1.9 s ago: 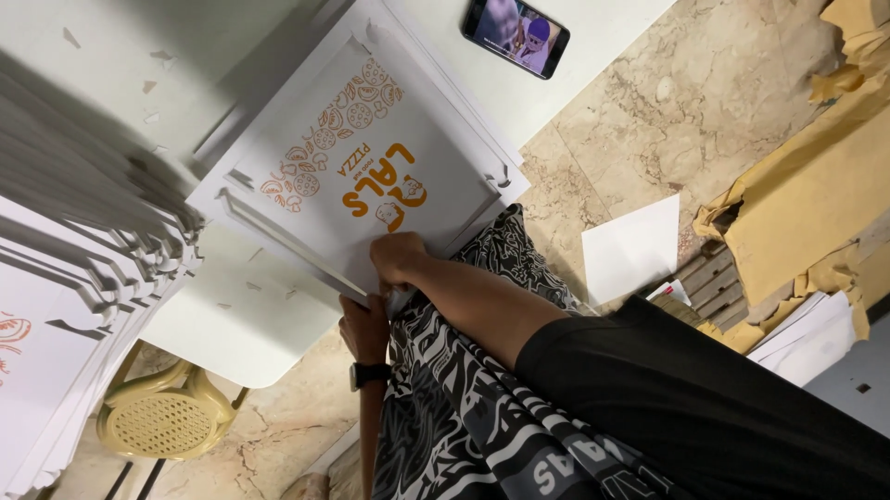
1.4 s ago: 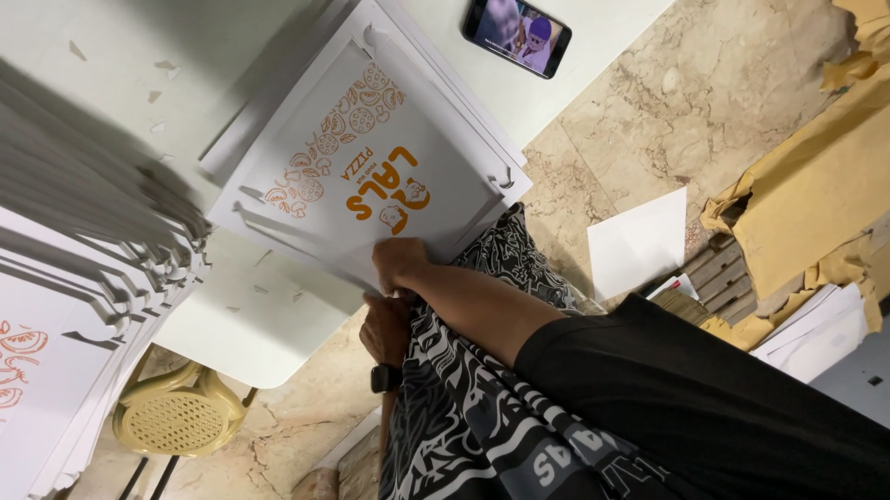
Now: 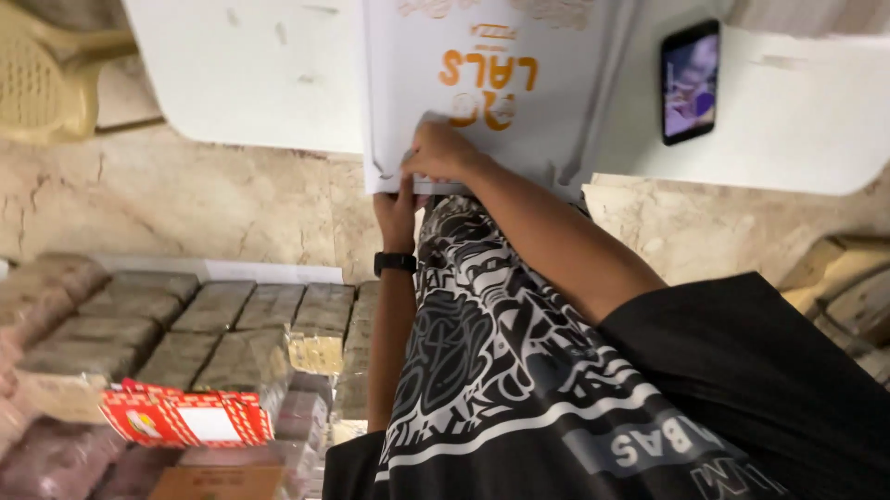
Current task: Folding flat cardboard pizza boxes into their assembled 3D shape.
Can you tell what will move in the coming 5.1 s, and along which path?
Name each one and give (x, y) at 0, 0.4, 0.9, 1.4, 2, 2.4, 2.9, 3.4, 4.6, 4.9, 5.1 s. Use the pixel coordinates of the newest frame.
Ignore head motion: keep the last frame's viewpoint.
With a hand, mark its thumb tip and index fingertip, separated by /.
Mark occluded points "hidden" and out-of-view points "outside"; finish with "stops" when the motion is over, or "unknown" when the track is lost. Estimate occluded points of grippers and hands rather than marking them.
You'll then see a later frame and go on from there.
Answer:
white cardboard offcut frame: (489, 56) (495, 55) (490, 57) (479, 62) (496, 55) (502, 45) (520, 43) (496, 45) (508, 48) stops
left hand: (404, 172)/(409, 175) (414, 170)/(421, 189) (407, 169)/(412, 175) (399, 175)/(408, 201) (431, 182)/(446, 192) (424, 186)/(438, 190) (410, 184)/(426, 184) (406, 188)/(421, 189) (411, 184)/(428, 189) stops
right hand: (405, 175)/(421, 177) (410, 170)/(420, 167) (392, 155)/(406, 165) (387, 161)/(398, 165) (401, 129)/(409, 140) (566, 217)/(610, 153) (608, 209)/(628, 165) (581, 200)/(600, 153) (634, 118)/(645, 108) (612, 134)/(633, 118) (609, 125)/(635, 107)

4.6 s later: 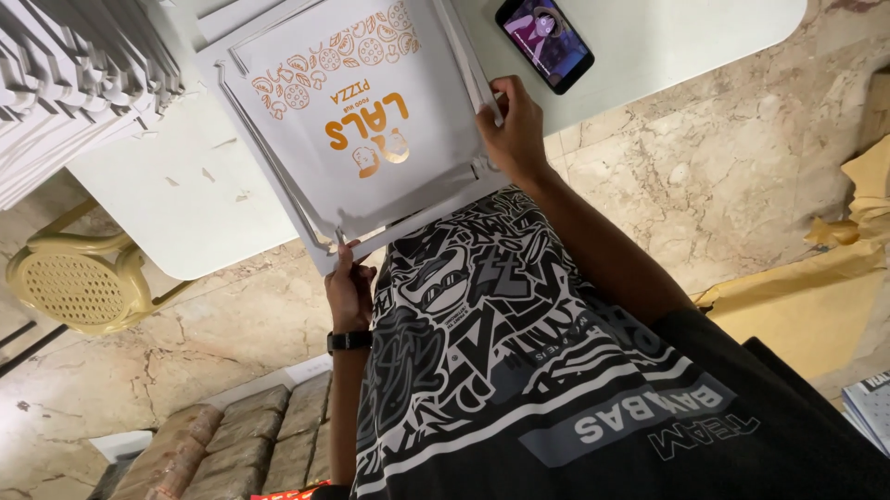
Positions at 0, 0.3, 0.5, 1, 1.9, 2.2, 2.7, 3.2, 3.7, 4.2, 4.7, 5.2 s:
left hand: (340, 245)/(360, 242) (342, 243)/(361, 241) (341, 241)/(360, 241) (339, 248)/(357, 242) (342, 246)/(360, 241) (342, 248)/(360, 243) (342, 247)/(360, 242) (342, 248)/(361, 244) (341, 248)/(359, 244) (343, 244)/(361, 241) (352, 239)/(369, 250) (246, 170)/(240, 169)
right hand: (486, 105)/(489, 93) (490, 123)/(496, 102) (475, 119)/(490, 94) (493, 158)/(511, 118) (508, 185)/(494, 154) (504, 189)/(491, 166) (500, 189)/(490, 159) (501, 188)/(490, 162) (503, 179)/(493, 162) (506, 183)/(496, 166) (507, 180)/(495, 166) (511, 176)/(498, 162)

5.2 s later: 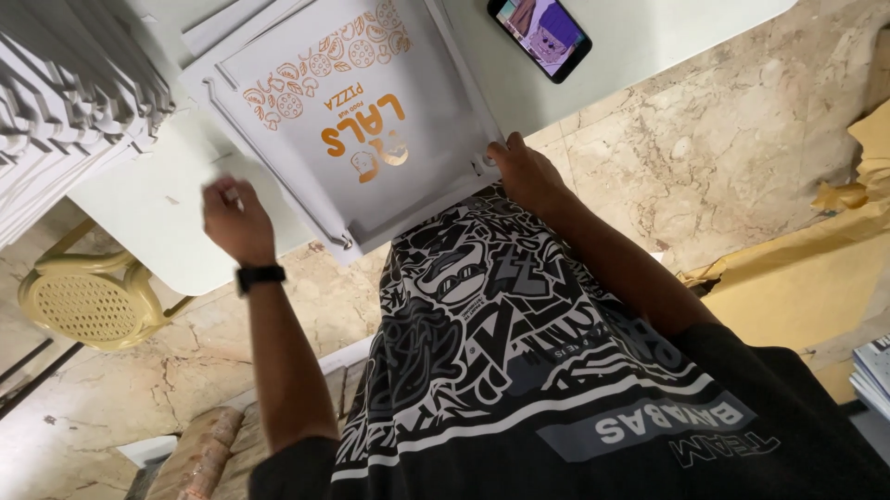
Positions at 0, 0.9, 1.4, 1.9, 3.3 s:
left hand: (238, 182)/(231, 183) (209, 97)/(183, 59) (195, 91)/(171, 56) (204, 100)/(181, 79) (230, 84)/(201, 96)

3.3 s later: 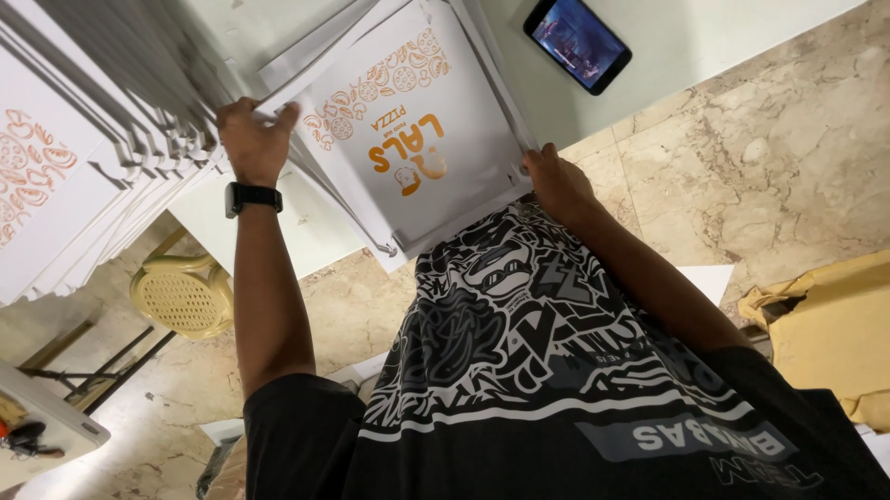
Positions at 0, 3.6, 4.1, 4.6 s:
white cardboard offcut frame: (394, 122) outside outside outside
right hand: (541, 181)/(530, 168) outside outside outside

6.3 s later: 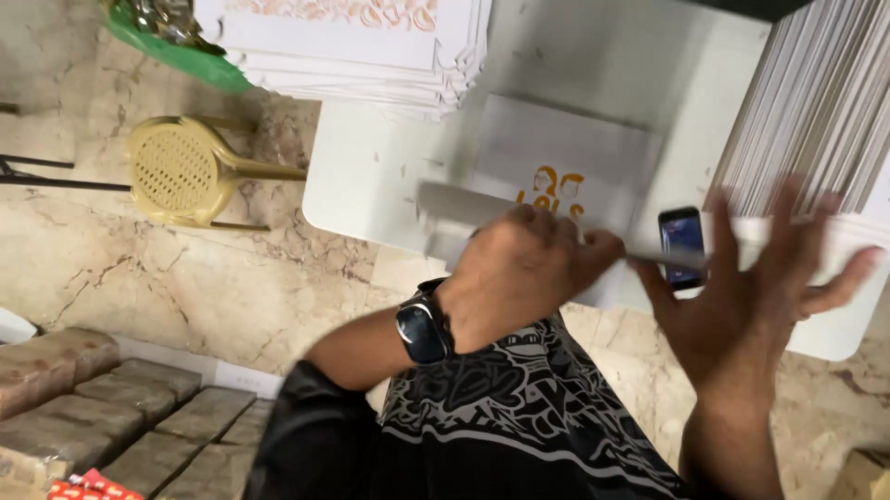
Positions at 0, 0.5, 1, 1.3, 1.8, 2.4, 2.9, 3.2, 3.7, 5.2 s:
die-cut LALS pizza box blanks: (556, 229) outside outside outside outside outside outside outside outside hidden
square LALS printed cardboard sheets: (559, 187) (559, 187) (559, 187) (542, 200) (547, 181) (549, 181) (551, 181) (564, 179) (531, 194) (538, 207)
left hand: (591, 236)/(576, 243) (569, 310)/(592, 319) (439, 253)/(430, 231) (466, 254)/(448, 231) (475, 236)/(456, 215) (466, 220)/(455, 211) (474, 220)/(467, 211) (495, 212)/(488, 201) (468, 240)/(469, 246) (529, 287)/(522, 308)
right hand: (628, 257)/(721, 210) (511, 16)/outside outside/(529, 54) (605, 253)/(621, 248) (600, 276)/(628, 270) (600, 272)/(628, 268) (614, 263)/(630, 269) (648, 272)/(651, 260) (592, 277)/(591, 274) (617, 303)/(615, 310)

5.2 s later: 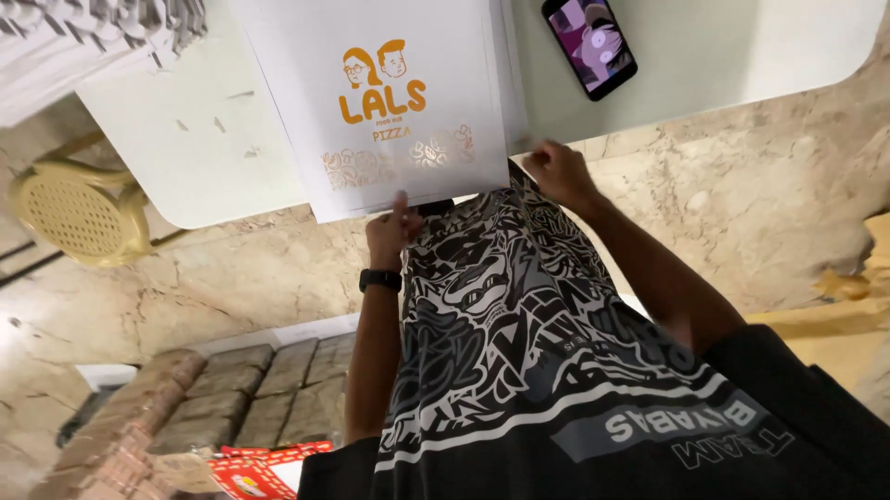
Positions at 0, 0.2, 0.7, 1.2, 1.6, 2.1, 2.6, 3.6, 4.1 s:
left hand: (408, 197)/(416, 220) (443, 192)/(437, 196) (487, 167)/(452, 83) (495, 178)/(458, 89) (472, 176)/(462, 94) (487, 171)/(448, 83) (484, 176)/(447, 84) (471, 160)/(450, 92) (316, 200)/(307, 198)
right hand: (518, 161)/(524, 167) (496, 183)/(501, 190) (484, 184)/(491, 195) (490, 183)/(482, 200) (489, 179)/(475, 197) (479, 184)/(475, 203) (477, 184)/(478, 207) (480, 191)/(476, 209) (481, 165)/(484, 160)

